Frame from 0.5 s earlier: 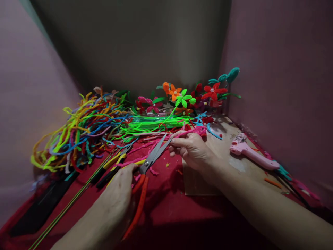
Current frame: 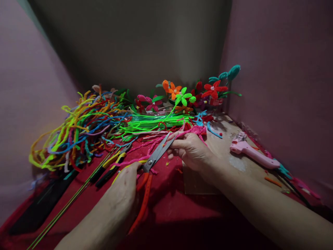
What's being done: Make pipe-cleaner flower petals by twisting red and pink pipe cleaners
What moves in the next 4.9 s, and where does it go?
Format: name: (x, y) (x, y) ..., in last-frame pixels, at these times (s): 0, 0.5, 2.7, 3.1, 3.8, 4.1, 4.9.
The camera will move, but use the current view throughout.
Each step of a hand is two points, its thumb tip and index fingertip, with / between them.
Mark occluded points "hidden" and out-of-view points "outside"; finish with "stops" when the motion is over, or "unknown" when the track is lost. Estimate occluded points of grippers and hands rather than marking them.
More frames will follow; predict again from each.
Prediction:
scissors with yellow and red handles: (147, 166) (147, 165) (135, 157) stops
pink pipe cleaner: (169, 143) (169, 144) (168, 131) (155, 138) (152, 137) (153, 134) (153, 132)
left hand: (139, 186)/(147, 164) (140, 184)/(142, 161) (137, 161)/(136, 158) (137, 137)/(142, 137) (119, 133)/(123, 134) (117, 134)/(123, 133) (125, 138)/(128, 139)
right hand: (168, 146)/(169, 141) (169, 147)/(169, 143) (178, 127)/(179, 127) (175, 129)/(174, 131) (187, 121)/(188, 122) (190, 120)/(187, 120) (185, 118)/(183, 122)

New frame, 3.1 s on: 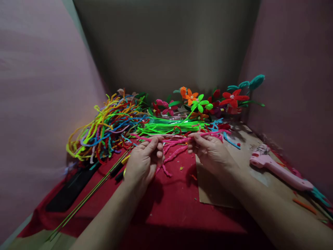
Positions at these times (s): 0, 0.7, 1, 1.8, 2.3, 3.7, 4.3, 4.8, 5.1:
pink pipe cleaner: (176, 140) (171, 139) (172, 136) (173, 135) (170, 135) (177, 145) (176, 145) (173, 141) (172, 145)
left hand: (160, 138)/(163, 138) (142, 133)/(145, 134) (140, 133)/(145, 132) (146, 138)/(150, 139) (139, 133)/(145, 131) (169, 118)/(171, 122) (169, 116)/(171, 121) (162, 115)/(167, 117) (162, 114)/(166, 117)
right hand: (195, 134)/(194, 136) (206, 127)/(207, 128) (208, 126)/(205, 126) (205, 124)/(203, 127) (203, 127)/(201, 124) (184, 144)/(184, 152) (180, 148)/(178, 153) (177, 151)/(177, 157) (175, 154)/(177, 161)

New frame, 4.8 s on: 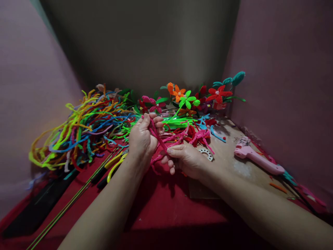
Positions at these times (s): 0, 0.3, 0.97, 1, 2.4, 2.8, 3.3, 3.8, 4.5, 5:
pink pipe cleaner: (160, 140) (160, 144) (174, 129) (174, 129) (172, 129) (173, 130) (172, 133) (171, 137) stops
left hand: (148, 113)/(153, 115) (148, 111)/(151, 115) (181, 136)/(183, 136) (181, 135)/(184, 136) (177, 129)/(174, 131) (180, 132)/(178, 137) (178, 131)/(173, 138) (172, 127)/(169, 131) (173, 128)/(167, 132) (176, 131)/(170, 133)
right hand: (165, 150)/(166, 156) (163, 154)/(166, 161) (176, 139)/(175, 143) (176, 139)/(175, 144) (174, 141)/(171, 144) (176, 140)/(176, 145) (174, 138)/(175, 149) (176, 140)/(172, 148) (173, 145)/(175, 146) (173, 143)/(175, 147)

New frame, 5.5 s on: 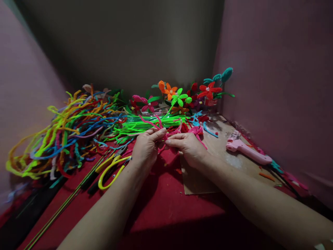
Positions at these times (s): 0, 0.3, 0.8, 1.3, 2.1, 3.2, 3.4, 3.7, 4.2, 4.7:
pink pipe cleaner: (164, 134) (164, 134) (168, 133) (169, 132) (167, 133) (155, 143) (162, 138) (163, 138) (164, 138) (167, 137)
left hand: (169, 130)/(163, 133) (170, 131)/(164, 134) (170, 133)/(167, 137) (170, 135)/(168, 132) (169, 138)/(170, 136) (161, 144)/(157, 148) (166, 145)/(165, 141) (169, 147)/(164, 149) (167, 140)/(162, 144) (167, 140)/(164, 144)
right hand: (166, 142)/(167, 146) (166, 145)/(170, 148) (168, 140)/(170, 143) (169, 141)/(170, 144) (168, 142)/(170, 146) (164, 147)/(163, 154) (166, 146)/(166, 151) (165, 149)/(167, 155) (167, 145)/(167, 149) (168, 144)/(168, 150)

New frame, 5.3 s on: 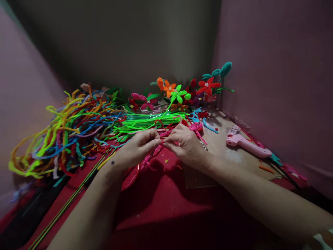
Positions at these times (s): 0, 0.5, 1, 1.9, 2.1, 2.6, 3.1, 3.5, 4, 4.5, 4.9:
pink pipe cleaner: (162, 140) (165, 141) (165, 143) (166, 145) (164, 147) (167, 147) (165, 149) (169, 141) (176, 140) (179, 134) (176, 138)
left hand: (163, 141)/(160, 146) (166, 141)/(162, 144) (168, 137)/(164, 139) (168, 136)/(167, 139) (165, 136)/(166, 141) (169, 136)/(165, 144) (171, 138)/(163, 144) (173, 141)/(170, 146) (181, 146)/(175, 151) (175, 154)/(172, 157) (174, 148)/(181, 146)
right hand: (163, 144)/(162, 146) (166, 145)/(171, 150) (163, 143)/(164, 149) (162, 148)/(164, 154) (161, 147)/(164, 153) (162, 144)/(166, 154) (165, 148)/(172, 151) (170, 137)/(172, 139) (172, 135)/(176, 133) (176, 129)/(182, 128) (172, 134)/(175, 131)

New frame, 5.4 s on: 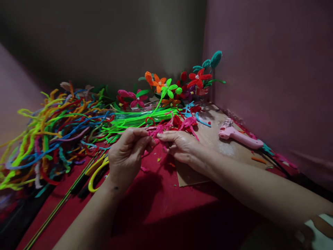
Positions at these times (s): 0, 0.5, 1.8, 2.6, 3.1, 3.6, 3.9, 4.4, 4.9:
left hand: (151, 139)/(151, 134) (155, 143)/(156, 145) (155, 144)/(155, 147) (162, 146)/(161, 148) (160, 147)/(161, 146) (159, 142)/(153, 129) (160, 145)/(160, 135) (158, 145)/(158, 139) (154, 148)/(155, 150)
right hand: (157, 137)/(162, 135) (160, 136)/(164, 134) (164, 141)/(167, 137) (162, 142)/(162, 137) (160, 143)/(162, 140) (160, 142)/(159, 137) (159, 144)/(160, 141) (157, 136)/(155, 136) (158, 140)/(158, 139)

